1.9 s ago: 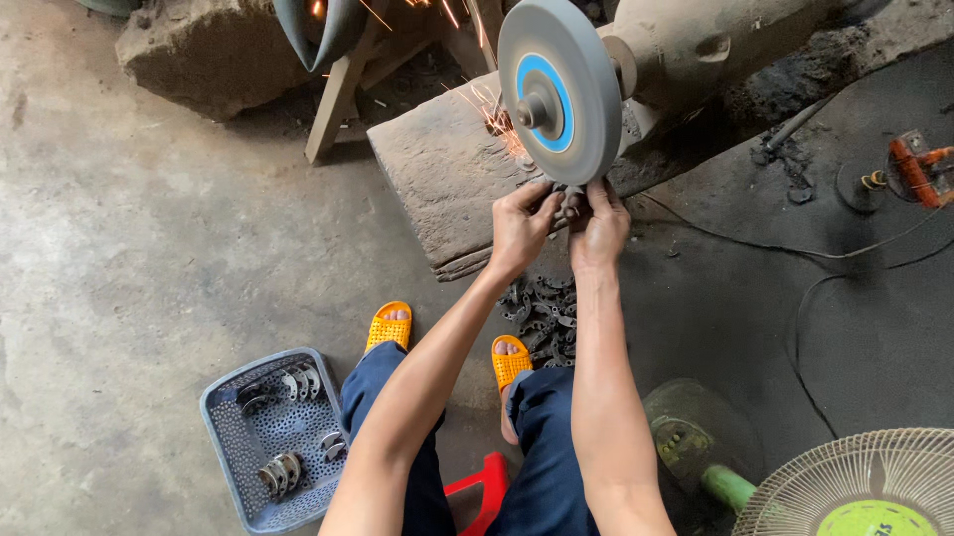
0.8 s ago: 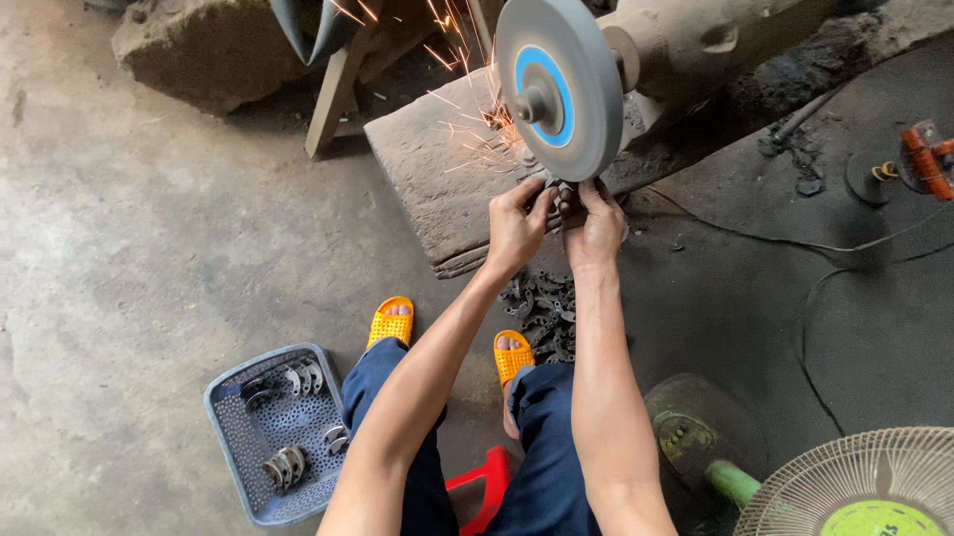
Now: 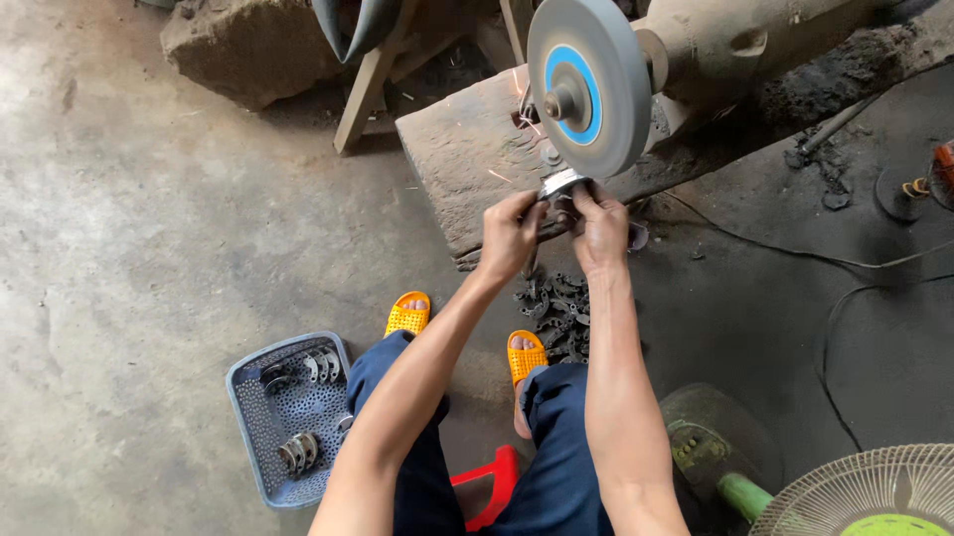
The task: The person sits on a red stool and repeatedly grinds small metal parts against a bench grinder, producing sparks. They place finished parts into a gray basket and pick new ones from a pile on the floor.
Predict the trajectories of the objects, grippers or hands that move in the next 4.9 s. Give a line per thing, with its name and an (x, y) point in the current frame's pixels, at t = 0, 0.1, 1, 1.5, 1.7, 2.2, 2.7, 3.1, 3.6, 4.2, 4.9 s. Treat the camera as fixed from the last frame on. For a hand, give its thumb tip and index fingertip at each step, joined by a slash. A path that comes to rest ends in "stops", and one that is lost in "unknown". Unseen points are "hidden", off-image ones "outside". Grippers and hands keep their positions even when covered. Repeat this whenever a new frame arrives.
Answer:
curved metal brake shoe: (562, 183) (564, 185) (582, 187) (543, 187) (559, 180) (560, 176) (545, 178) (547, 172) (546, 174) (600, 197) (567, 188)
left hand: (546, 202)/(546, 204) (544, 204)/(540, 204) (575, 196)/(573, 197) (519, 206)/(517, 201) (542, 201)/(541, 198) (549, 189)/(544, 196) (526, 203)/(524, 199) (532, 198)/(532, 200) (527, 196)/(527, 200) (575, 190)/(577, 199) (550, 208)/(554, 206)
right hand: (572, 185)/(575, 182) (572, 190)/(575, 188) (601, 173)/(599, 178) (551, 190)/(550, 186) (573, 181)/(571, 180) (580, 177)/(576, 175) (554, 179)/(551, 177) (561, 173)/(557, 174) (560, 176)/(554, 176) (613, 203)/(604, 208) (586, 185)/(581, 188)

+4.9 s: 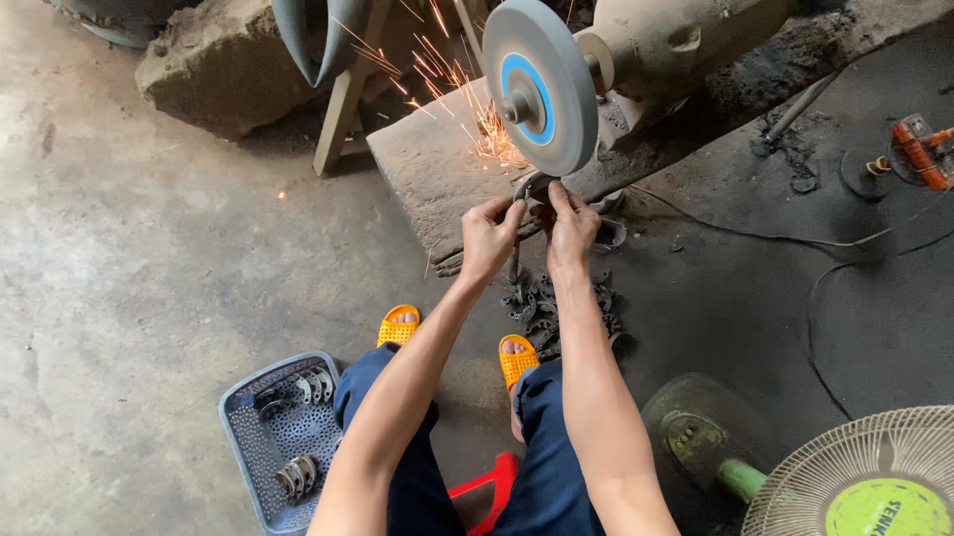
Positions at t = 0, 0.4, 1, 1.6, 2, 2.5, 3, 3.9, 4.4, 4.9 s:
curved metal brake shoe: (534, 185) (519, 185) (545, 179) (518, 206) (510, 282) (552, 189) (533, 178) (461, 305) (282, 436) (303, 478)
left hand: (519, 205)/(523, 203) (508, 209)/(509, 214) (524, 185)/(526, 183) (499, 234)/(497, 227) (502, 316)/(499, 309) (531, 198)/(528, 195) (514, 189)/(515, 187) (468, 343)/(458, 327) (295, 477)/(279, 465) (307, 496)/(302, 498)
right hand: (552, 181)/(547, 184) (534, 185)/(530, 187) (556, 181)/(555, 180) (524, 201)/(522, 200) (522, 260)/(517, 262) (557, 195)/(562, 195) (542, 186)/(546, 183) (507, 285)/(507, 271) (502, 346)/(503, 332) (504, 338)/(504, 330)

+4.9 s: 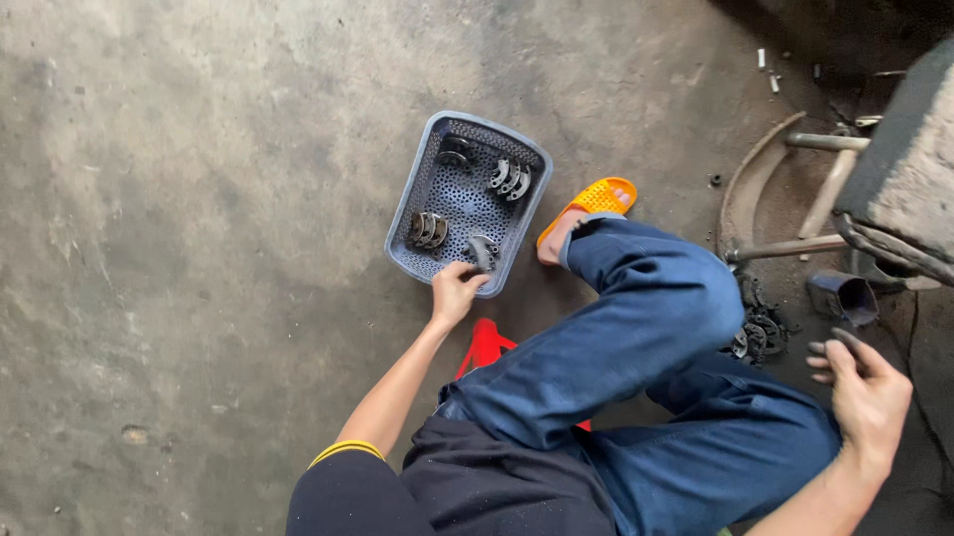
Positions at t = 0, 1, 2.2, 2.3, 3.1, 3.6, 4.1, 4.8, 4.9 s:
curved metal brake shoe: (481, 255) (446, 167) hidden hidden hidden (468, 180) stops
curved metal brake shoe: hidden hidden hidden hidden (790, 381) outside outside outside outside
left hand: (488, 276)/(479, 272) (465, 177)/(460, 180) (879, 386)/(885, 366) (876, 382)/(883, 363) (877, 383)/(880, 360) outside outside outside outside
right hand: (832, 344)/(831, 335) (809, 322)/(809, 319) (733, 412)/(730, 414) (740, 402)/(739, 402) (790, 378)/(788, 379) outside outside outside outside

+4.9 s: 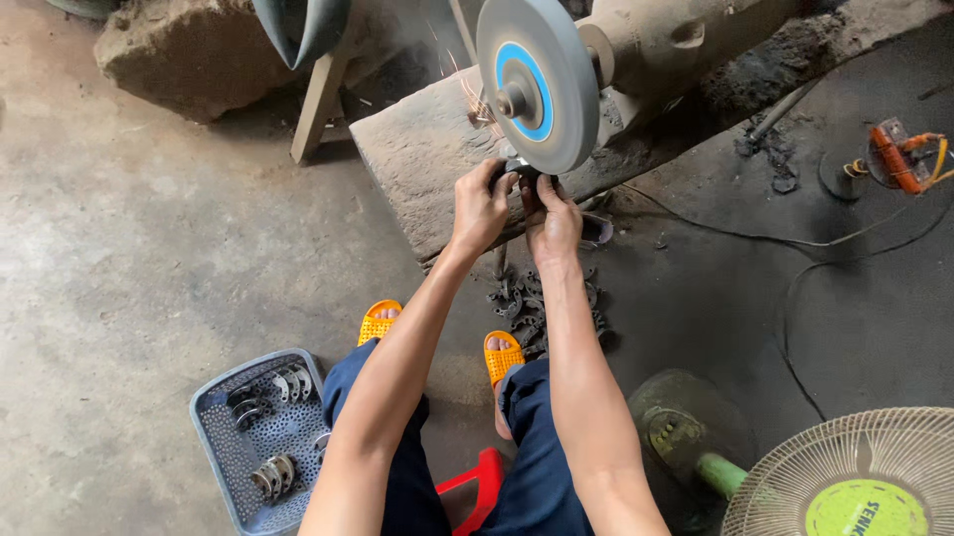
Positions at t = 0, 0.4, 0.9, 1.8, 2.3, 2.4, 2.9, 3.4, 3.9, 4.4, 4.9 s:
curved metal brake shoe: (520, 168) (526, 175) (522, 175) (523, 174) (504, 169) (499, 170) (516, 178) (513, 173) (519, 174) (524, 179) (510, 173)
left hand: (515, 170)/(512, 166) (524, 174)/(519, 172) (511, 181)/(513, 180) (515, 183)/(516, 177) (494, 189)/(494, 183) (483, 190)/(484, 184) (511, 198)/(509, 194) (506, 189)/(504, 178) (517, 187)/(510, 175) (518, 200)/(518, 194) (505, 191)/(504, 187)
right hand: (542, 172)/(545, 172) (548, 173)/(550, 173) (544, 172)/(547, 168) (545, 175)/(546, 172) (520, 170)/(519, 174) (512, 169)/(510, 166) (538, 166)/(536, 162) (532, 172)/(529, 175) (540, 170)/(540, 169) (539, 175)/(541, 176) (527, 169)/(527, 171)

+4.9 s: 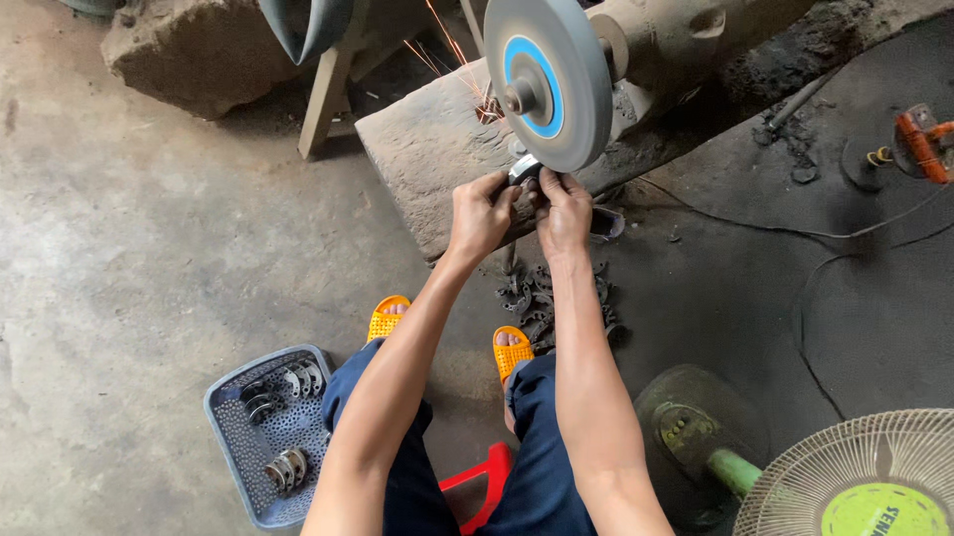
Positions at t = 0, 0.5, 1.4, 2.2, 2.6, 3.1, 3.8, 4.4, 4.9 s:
curved metal brake shoe: (523, 170) (532, 170) (519, 166) (515, 164) (514, 164) (520, 167) (518, 165) (500, 175) (514, 165)
left hand: (518, 189)/(517, 184) (528, 186)/(528, 179) (508, 190)/(507, 190) (499, 185)/(499, 189) (499, 188)/(498, 182) (507, 189)/(506, 176) (504, 185)/(502, 173) (479, 195)/(478, 180) (496, 190)/(496, 181)
right hand: (541, 166)/(541, 168) (554, 163)/(552, 168) (530, 169)/(530, 168) (528, 163)/(526, 165) (528, 166)/(527, 167) (538, 168)/(534, 169) (534, 168)/(531, 168) (510, 181)/(513, 178) (526, 169)/(526, 169)

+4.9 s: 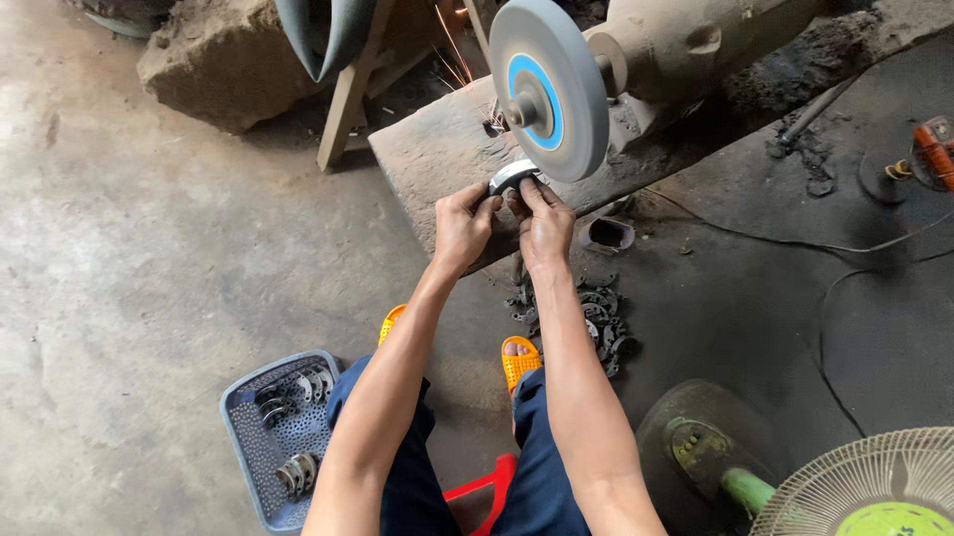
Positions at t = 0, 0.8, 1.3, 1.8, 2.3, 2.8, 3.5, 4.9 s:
curved metal brake shoe: (513, 176) (509, 173) (522, 179) (513, 174) (502, 179) (547, 188) (525, 184) (556, 183)
left hand: (495, 200)/(495, 191) (493, 196)/(490, 181) (509, 201)/(511, 190) (496, 196)/(497, 185) (483, 200)/(481, 184) (545, 202)/(546, 191) (519, 202)/(516, 196) (554, 183)/(552, 183)
right hand: (525, 179)/(525, 179) (521, 178)/(521, 179) (537, 183)/(537, 182) (526, 179)/(524, 181) (514, 183)/(514, 181) (569, 178)/(569, 179) (545, 176)/(543, 180) (586, 171)/(583, 170)

